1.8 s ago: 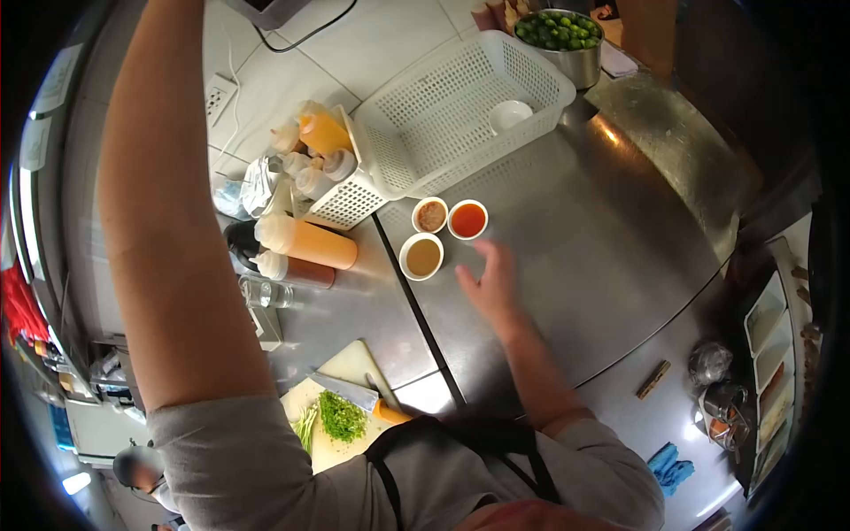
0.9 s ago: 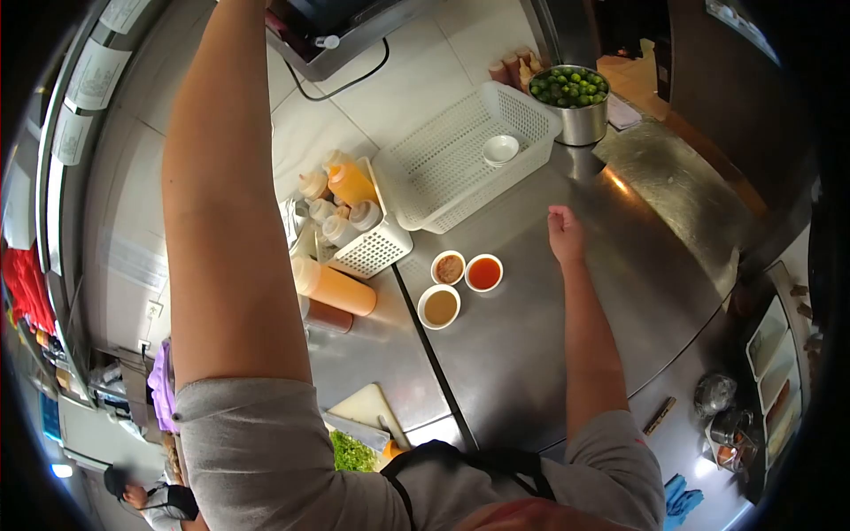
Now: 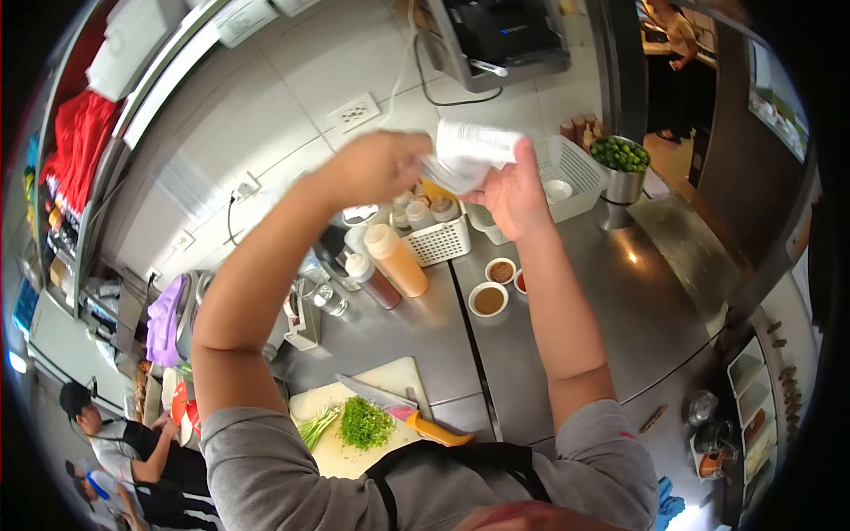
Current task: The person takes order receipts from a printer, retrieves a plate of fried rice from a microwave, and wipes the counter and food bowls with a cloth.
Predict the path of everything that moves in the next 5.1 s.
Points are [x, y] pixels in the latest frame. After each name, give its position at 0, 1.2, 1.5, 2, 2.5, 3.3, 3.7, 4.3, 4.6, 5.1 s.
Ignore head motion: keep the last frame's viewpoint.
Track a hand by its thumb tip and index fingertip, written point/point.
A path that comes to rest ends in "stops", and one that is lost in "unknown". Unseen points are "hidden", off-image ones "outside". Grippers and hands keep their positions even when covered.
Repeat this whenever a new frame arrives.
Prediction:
white order receipt: [454, 173] [299, 229] [212, 427] outside outside hidden hidden hidden hidden hidden
white order receipt: [478, 142] [337, 253] [230, 398] outside outside hidden hidden hidden hidden hidden
left hand: [413, 163]/[428, 153] [203, 226]/[219, 227] [222, 419]/[252, 404] outside outside unknown
right hand: [508, 145]/[474, 140] [348, 252]/[340, 250] [230, 398]/[229, 397] outside outside unknown

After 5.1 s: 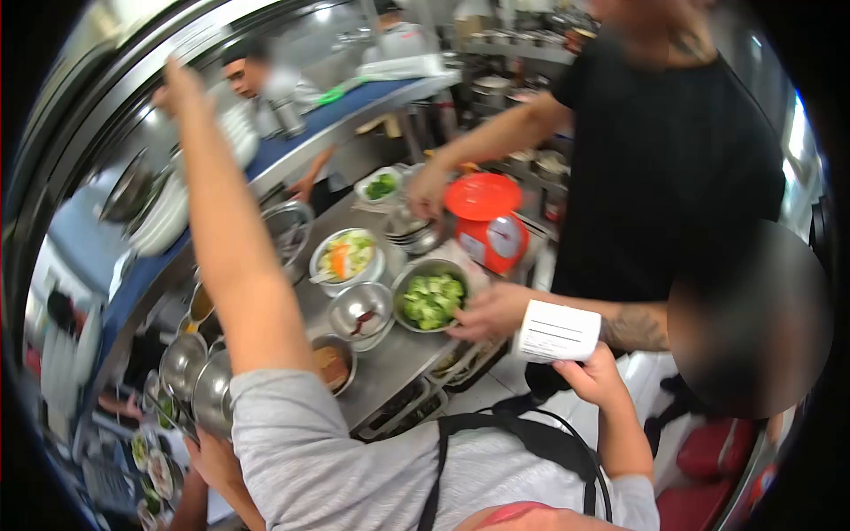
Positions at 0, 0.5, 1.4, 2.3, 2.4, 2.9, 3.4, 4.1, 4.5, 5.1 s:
white order receipt: [558, 333] [735, 361] [721, 222] [680, 134] [672, 115] [628, 44] outside hidden hidden hidden
left hand: [175, 57]/[174, 79] [767, 403]/[751, 402] [714, 236]/[713, 243] [672, 128]/[668, 127] [655, 110]/[648, 106] [616, 70]/[614, 64] [609, 70]/[611, 69] [626, 90]/[628, 84] [692, 160]/[690, 163] [739, 300]/[738, 315]
right hand: [559, 366]/[550, 352] [734, 382]/[729, 376] [726, 225]/[720, 224] [689, 139]/[683, 134] [680, 121]/[674, 114] [635, 51]/[633, 43] [586, 3]/outside [620, 24]/[618, 21] [684, 93]/[683, 96] [759, 171]/[762, 166]

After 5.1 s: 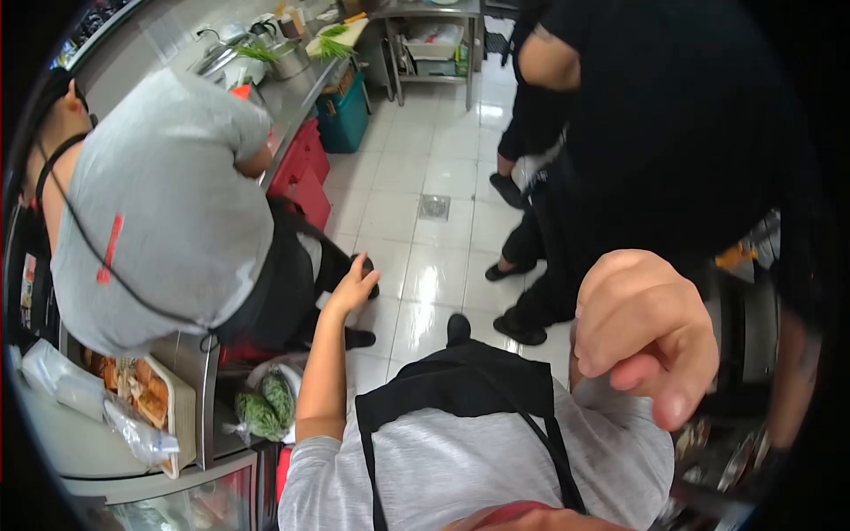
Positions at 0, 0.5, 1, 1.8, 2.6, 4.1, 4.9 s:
left hand: [377, 277]/[369, 265] [358, 195]/[367, 207] [355, 59]/[364, 68] outside outside outside outside
right hand: [623, 372]/[638, 405] outside outside [383, 8]/[384, 11] outside outside outside

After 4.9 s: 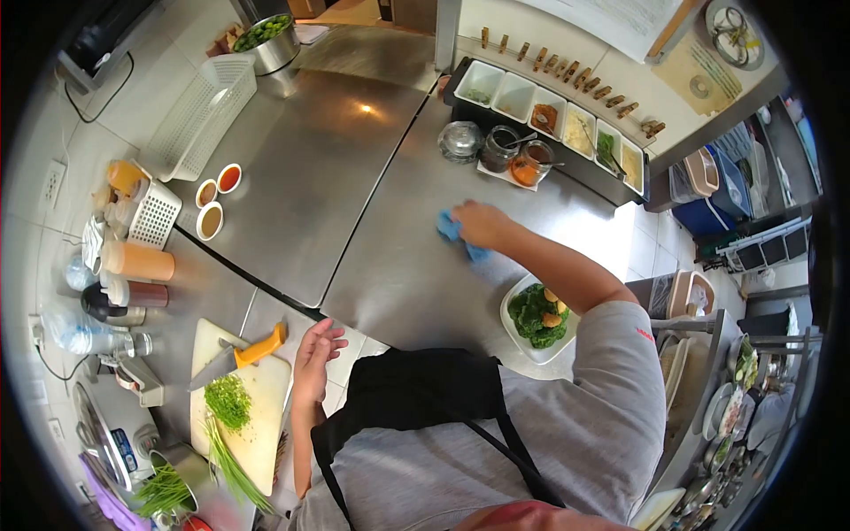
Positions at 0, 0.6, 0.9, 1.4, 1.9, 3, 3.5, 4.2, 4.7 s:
blue cleaning cloth: [461, 232] [401, 121] [452, 237] [614, 307] [579, 316] [501, 200] [469, 224] stops
white square bowl of broccoli: [539, 317] [539, 317] [539, 317] [534, 305] [433, 272] [360, 269] [410, 274] [411, 272] [415, 280]
left hand: [325, 337]/[330, 321] [321, 351]/[324, 337] [401, 302]/[405, 287] [512, 297]/[511, 292] [407, 284]/[409, 258] [323, 301]/[316, 271] [363, 288]/[363, 254] [364, 292]/[359, 265] [387, 235]/[383, 239]
right hand: [462, 224]/[457, 215] [402, 137]/[399, 130] [475, 236]/[462, 242] [628, 302]/[626, 290] [581, 325]/[586, 319] [473, 214]/[474, 200] [453, 224]/[457, 220] [447, 243]/[448, 236] [441, 245]/[449, 237]

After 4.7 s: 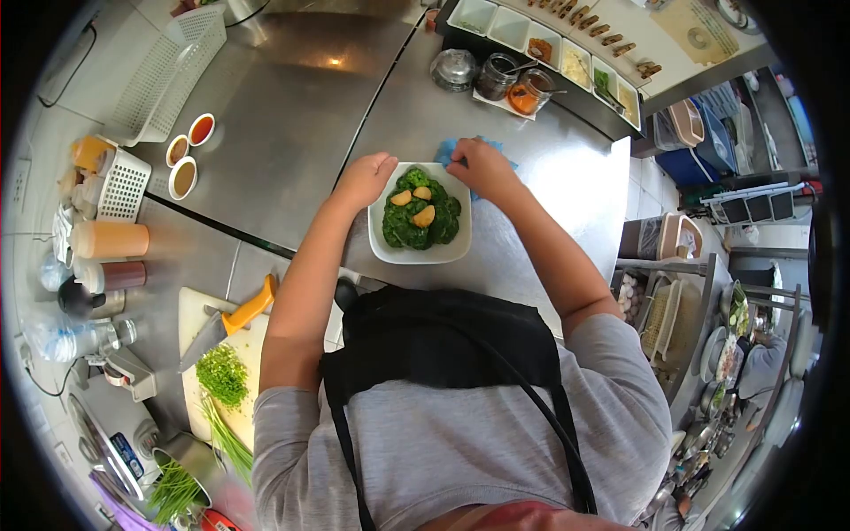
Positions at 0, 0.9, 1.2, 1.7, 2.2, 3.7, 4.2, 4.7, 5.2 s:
blue cleaning cloth: [471, 157] [444, 169] [516, 182] [496, 182] [549, 160] [489, 217] [501, 209] [500, 217] [523, 242]
white square bowl of broccoli: [420, 212] [421, 216] [423, 218] [422, 221] [426, 213] [428, 221] [433, 220] [438, 217] [444, 210]
left hand: [393, 160]/[386, 166] [372, 180]/[364, 187] [364, 207]/[360, 216] [365, 208]/[364, 213] [370, 203]/[368, 209] [377, 196]/[376, 202] [406, 164]/[402, 167] [399, 171]/[398, 180] [389, 208]/[393, 194]
right hand: [455, 168]/[461, 160] [469, 180]/[461, 178] [529, 167]/[536, 173] [485, 146]/[489, 142] [549, 177]/[547, 168] [486, 209]/[473, 203] [486, 190]/[469, 183] [494, 197]/[479, 193] [532, 220]/[521, 211]

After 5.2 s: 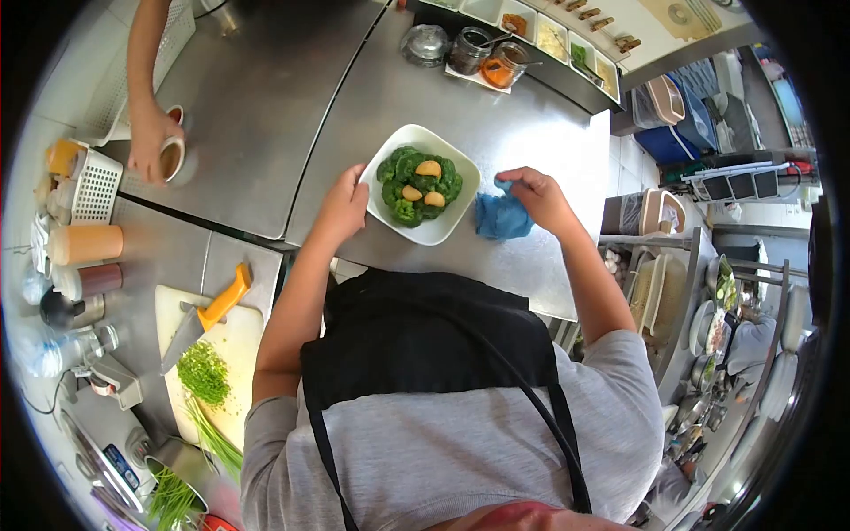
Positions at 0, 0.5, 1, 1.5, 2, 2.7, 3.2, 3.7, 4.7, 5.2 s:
blue cleaning cloth: [503, 214] [487, 248] [483, 209] [476, 185] [469, 163] [572, 161] [534, 139] [535, 134] [517, 115] [507, 104]
white square bowl of broccoli: [418, 185] [419, 178] [394, 153] [362, 164] [345, 127] [416, 98] stops
left hand: [360, 185]/[364, 170] [379, 210]/[372, 177] [370, 202]/[352, 165] [349, 226]/[330, 178] [313, 173]/[283, 120] [385, 124]/[355, 105] [300, 157]/[327, 173] unknown
right hand: [513, 191]/[500, 181] [488, 216]/[476, 209] [491, 216]/[487, 196] [431, 136]/[404, 129] [476, 172]/[471, 165] [576, 167]/[582, 150] [533, 140]/[534, 127] [532, 138]/[536, 124] unknown

